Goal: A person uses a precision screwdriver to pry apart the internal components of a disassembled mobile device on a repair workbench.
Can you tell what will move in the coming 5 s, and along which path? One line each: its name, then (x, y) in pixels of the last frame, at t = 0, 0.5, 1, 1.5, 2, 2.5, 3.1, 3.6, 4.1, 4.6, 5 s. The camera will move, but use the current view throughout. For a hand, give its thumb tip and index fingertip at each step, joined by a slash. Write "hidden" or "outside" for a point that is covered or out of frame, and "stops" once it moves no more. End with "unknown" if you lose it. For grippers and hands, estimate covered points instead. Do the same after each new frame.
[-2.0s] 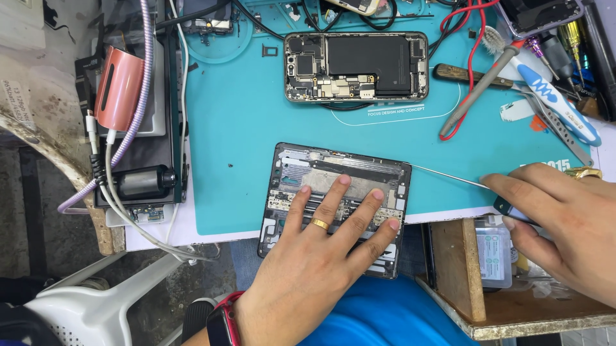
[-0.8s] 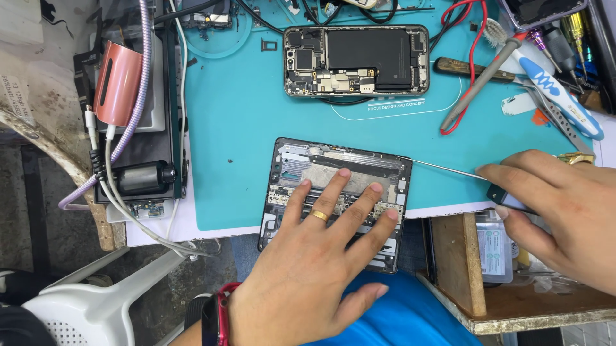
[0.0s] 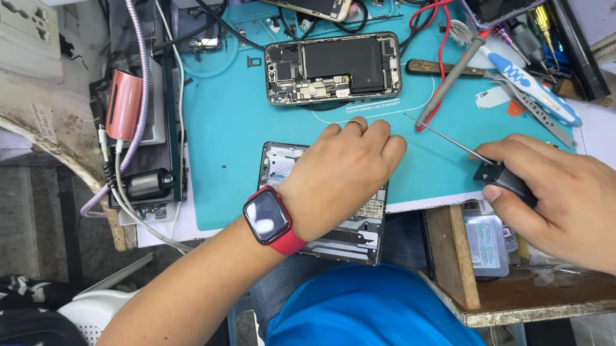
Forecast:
electric precision screwdriver with long shaft: (496, 175) (481, 190) (480, 190) (487, 180) (479, 182) (473, 178) (472, 175) (473, 174) (474, 165) (476, 163) (456, 208)
left hand: (368, 156)/(380, 157) (365, 144)/(350, 153) (325, 204)/(339, 204) (326, 214)/(335, 221) (323, 215)/(334, 222) (323, 216)/(334, 222) (322, 215)/(333, 222) (326, 209)/(334, 211) (334, 148)/(351, 147) (339, 131)/(352, 131) (330, 178)/(338, 158)
right hand: (491, 187)/(478, 155) (481, 199)/(466, 164) (484, 199)/(463, 168) (499, 193)/(463, 153) (486, 191)/(456, 157) (478, 187)/(451, 154) (479, 183)/(449, 151) (473, 184)/(454, 150) (469, 175)/(460, 144) (472, 173)/(464, 139) (452, 217)/(434, 184)

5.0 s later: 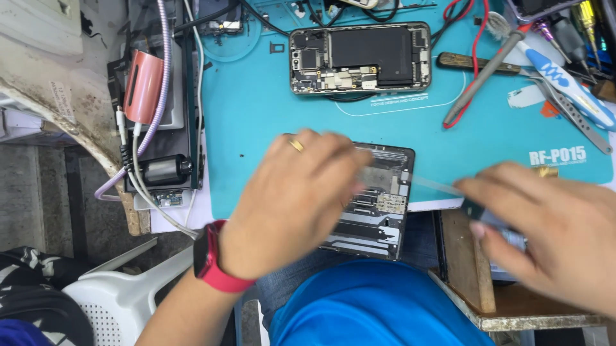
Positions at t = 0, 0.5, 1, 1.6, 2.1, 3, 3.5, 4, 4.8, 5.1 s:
electric precision screwdriver with long shaft: (480, 212) (498, 191) (490, 189) (487, 185) (486, 185) (475, 182) (470, 180) (469, 182) (465, 179) (460, 179)
left hand: (354, 176)/(364, 156) (321, 221)/(320, 213) (344, 261)/(359, 192) stops
right hand: (475, 222)/(457, 186) (495, 205)/(474, 167) (489, 197)/(467, 160) (490, 193)/(465, 157) (492, 195)/(463, 154) (479, 190)/(448, 151) (469, 188)/(443, 151) (469, 190)/(443, 152) (465, 188)/(439, 150) (460, 185)/(434, 151)

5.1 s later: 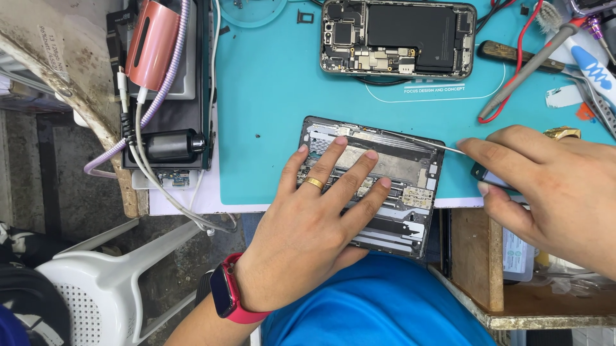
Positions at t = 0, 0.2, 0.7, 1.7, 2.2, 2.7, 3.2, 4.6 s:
disassembled foldable phone chassis: (368, 186) (367, 187) (367, 186) (369, 187) (368, 185) (368, 185) (369, 185) (398, 178)
electric precision screwdriver with long shaft: (489, 175) (489, 175) (483, 175) (483, 180) (479, 178) (475, 176) (483, 169) (535, 200)
left hand: (363, 256)/(388, 182) (363, 256)/(388, 182) (364, 256)/(388, 182) (365, 256)/(388, 182) (365, 257)/(389, 181) (366, 257)/(389, 182) (367, 255)/(388, 182) (436, 237)/(428, 172)
right hand: (487, 181)/(463, 144) (487, 181)/(463, 144) (481, 182)/(458, 142) (487, 187)/(460, 143) (485, 186)/(455, 141) (477, 185)/(451, 139) (478, 178)/(455, 134) (526, 213)/(511, 159)

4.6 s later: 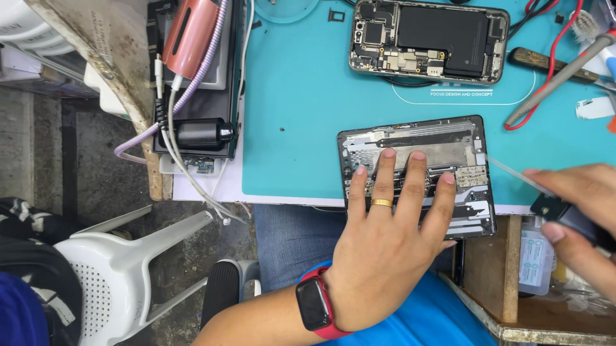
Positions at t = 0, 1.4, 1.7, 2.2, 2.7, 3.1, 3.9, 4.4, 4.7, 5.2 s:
electric precision screwdriver with long shaft: (556, 212) hidden (426, 293) (399, 293) (383, 298) (384, 292) (403, 287) (393, 278) (390, 274) (394, 268)
left hand: (451, 242)/(450, 176) (308, 287)/(306, 290) (335, 242)/(325, 202) (364, 266)/(342, 130) (375, 263)/(346, 128) (376, 259)/(346, 128) (370, 255)/(346, 128) (370, 255)/(346, 126) (371, 257)/(345, 126) (369, 251)/(346, 127)

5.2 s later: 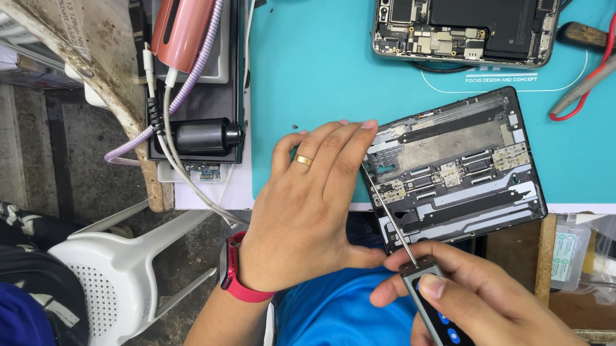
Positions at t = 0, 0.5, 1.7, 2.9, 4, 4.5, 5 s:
electric precision screwdriver with long shaft: (424, 279) (418, 266) (419, 256) (490, 178) (509, 131) (564, 242) outside
left hand: (395, 261)/(370, 127) (409, 254)/(363, 122) (402, 260)/(356, 119) (396, 271)/(357, 129) (398, 271)/(359, 130) (385, 244)/(370, 185) (432, 337)/outside
right hand: (411, 254)/(380, 255) (387, 238)/(371, 236) (409, 248)/(407, 234) (478, 197)/(476, 130) (514, 149)/(496, 66) (579, 302)/(531, 200) outside

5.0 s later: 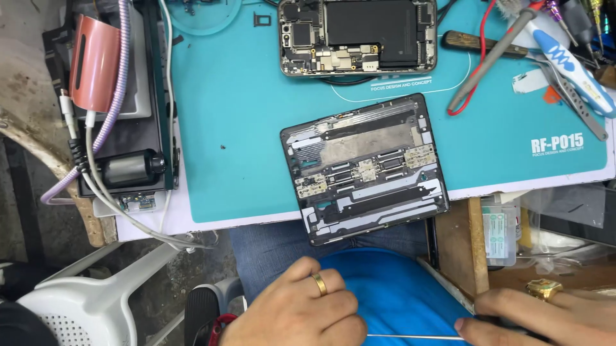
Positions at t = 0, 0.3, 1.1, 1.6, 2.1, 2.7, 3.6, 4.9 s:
disassembled foldable phone chassis: (365, 170) (365, 170) (367, 169) (348, 219) (307, 193) (312, 188) (307, 185) (305, 185)
electric precision screwdriver with long shaft: (486, 327) (521, 323) (454, 269) (472, 243) (461, 298) (469, 274) (481, 267) (474, 261)
left hand: (365, 312)/(342, 333) (328, 301)/(322, 316) (353, 186)/(327, 109) (296, 233)/(302, 224) (281, 242)/(282, 230) (367, 266)/(382, 193) (346, 245)/(378, 188) (340, 249)/(376, 189)
right hand: outside/(455, 321) (525, 343)/(501, 304) (435, 277)/(422, 237) (444, 261)/(431, 195) (460, 308)/(425, 259) (459, 279)/(434, 237) (476, 278)/(453, 217) (467, 272)/(445, 208)

